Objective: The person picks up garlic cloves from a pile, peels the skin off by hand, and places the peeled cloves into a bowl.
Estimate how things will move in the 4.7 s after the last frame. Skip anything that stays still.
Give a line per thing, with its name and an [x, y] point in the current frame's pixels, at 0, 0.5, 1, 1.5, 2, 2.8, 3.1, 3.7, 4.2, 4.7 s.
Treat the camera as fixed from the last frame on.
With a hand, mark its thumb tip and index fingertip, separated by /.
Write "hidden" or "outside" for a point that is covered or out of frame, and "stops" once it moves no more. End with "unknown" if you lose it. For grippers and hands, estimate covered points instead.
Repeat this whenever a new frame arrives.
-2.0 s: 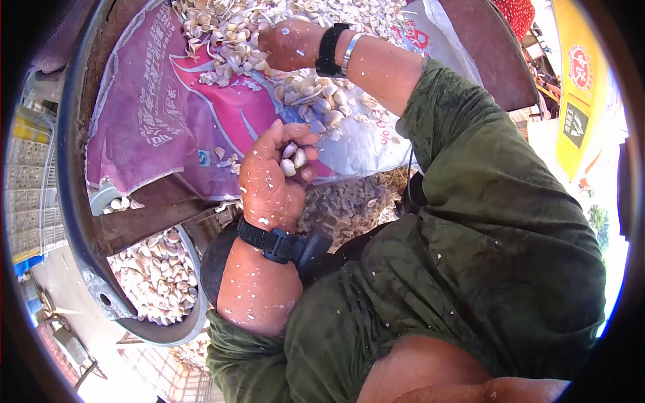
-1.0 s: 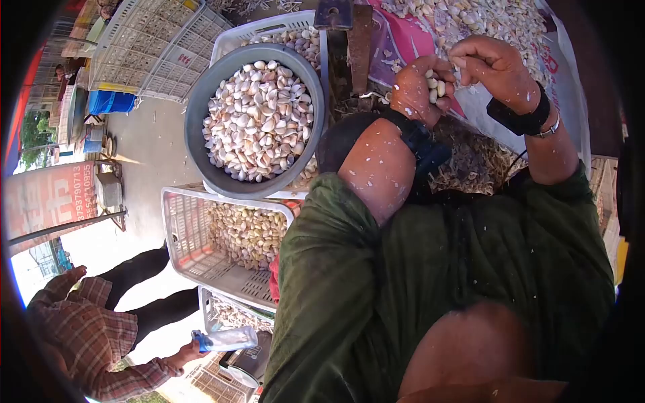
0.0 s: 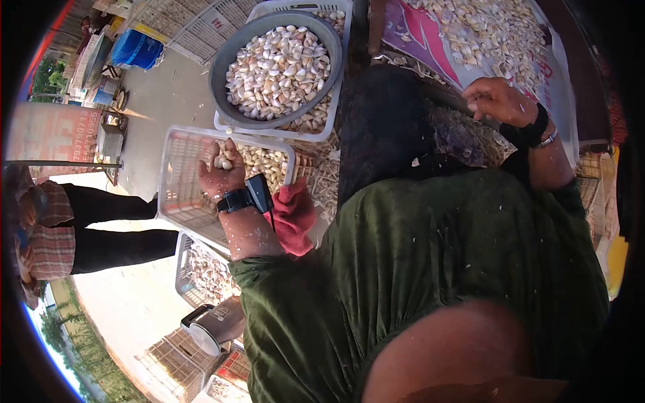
large garlic clove with pointed tip: hidden hidden hidden hidden hidden [469, 57] [482, 53] hidden hidden [513, 58]
left hand: [204, 157]/[216, 147] [239, 145]/[249, 137] [362, 80]/[379, 84] [428, 55]/[438, 67] [470, 55]/[471, 63] [458, 54]/[460, 62] [460, 56]/[462, 64] [467, 61]/[468, 69] [473, 62]/[474, 68] [477, 54]/[484, 64]
right hand: [477, 106]/[467, 99] [506, 99]/[500, 95] [517, 103]/[513, 101] [510, 87]/[517, 76] [493, 82]/[492, 68] [473, 61]/[471, 55] [484, 56]/[480, 51] [596, 135]/[580, 107] [584, 118]/[575, 94] [522, 56]/[507, 50]

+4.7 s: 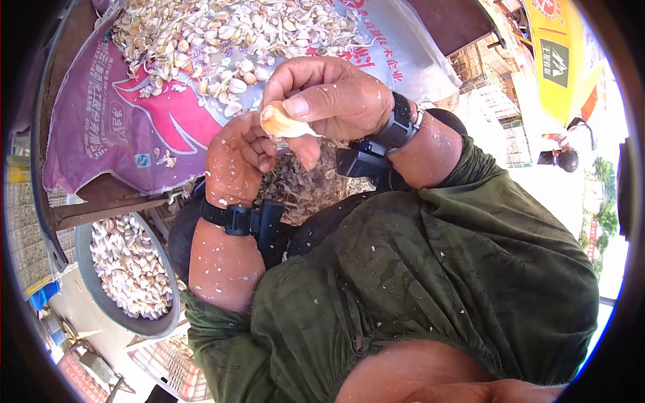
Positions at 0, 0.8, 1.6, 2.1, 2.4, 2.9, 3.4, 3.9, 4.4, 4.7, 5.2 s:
large garlic clove with pointed tip: [282, 122] [244, 147] [247, 160] [232, 160] [234, 157] [246, 160] [257, 162] [245, 157] [252, 160] stops
pale garlic clove: hidden hidden [252, 129] [251, 163] [254, 170] [260, 186] [269, 208] [232, 159] stops
small garlic clove: hidden hidden hidden [230, 134] [232, 132] [247, 137] [259, 138] [247, 141] [251, 142] [253, 143] [254, 138]
white garlic clove: hidden hidden hidden hidden hidden hidden hidden hidden [252, 158] [241, 152] [230, 146]
left hand: [243, 115]/[263, 115] [238, 128]/[248, 120] [237, 125]/[248, 130] [219, 129]/[232, 132] [216, 130]/[235, 127] [235, 132]/[248, 129] [227, 120]/[263, 128] [233, 126]/[250, 134] [242, 132]/[257, 138] [238, 131]/[254, 136] [229, 122]/[257, 129]
right hand: [295, 102]/[264, 112] [248, 66]/[241, 57] [254, 132]/[246, 127] [264, 164]/[257, 155] outside outside [301, 227]/[278, 194] [259, 77]/[261, 69] [283, 154]/[245, 143] outside [430, 350]/[383, 351]

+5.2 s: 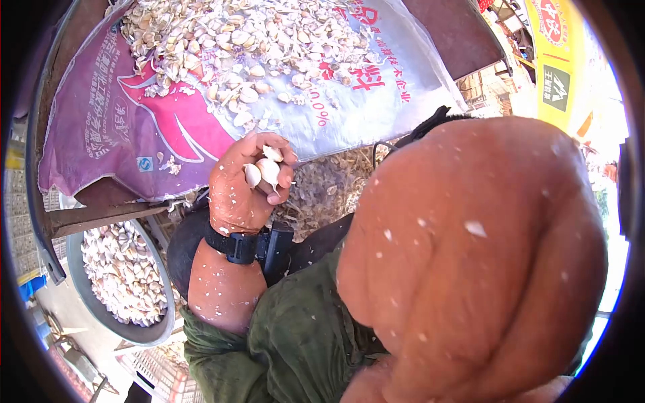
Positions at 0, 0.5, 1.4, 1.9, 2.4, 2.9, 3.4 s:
large garlic clove with pointed tip: [269, 171] [252, 170] [258, 174] [269, 175] [219, 225] hidden hidden
pale garlic clove: [252, 175] [236, 174] [246, 180] [251, 181] [216, 249] hidden hidden
small garlic clove: [272, 153] [256, 151] [261, 156] [271, 155] [218, 208] hidden hidden
white garlic clove: [253, 162] [240, 155] [247, 157] [252, 158] [199, 219] hidden hidden
pale garlic clove: hidden hidden hidden [402, 372] [204, 237] hidden hidden
left hand: [247, 135]/[275, 144] [231, 132]/[258, 145] [242, 138]/[264, 144] [240, 137]/[273, 139] [175, 198]/[212, 195] [94, 287]/[85, 274] [107, 289]/[113, 265]
right hand: [476, 357]/[444, 363] [260, 70]/[254, 66] outside [410, 347]/[391, 358] [289, 118]/[272, 116] [252, 98]/[253, 92] [247, 105]/[242, 98]

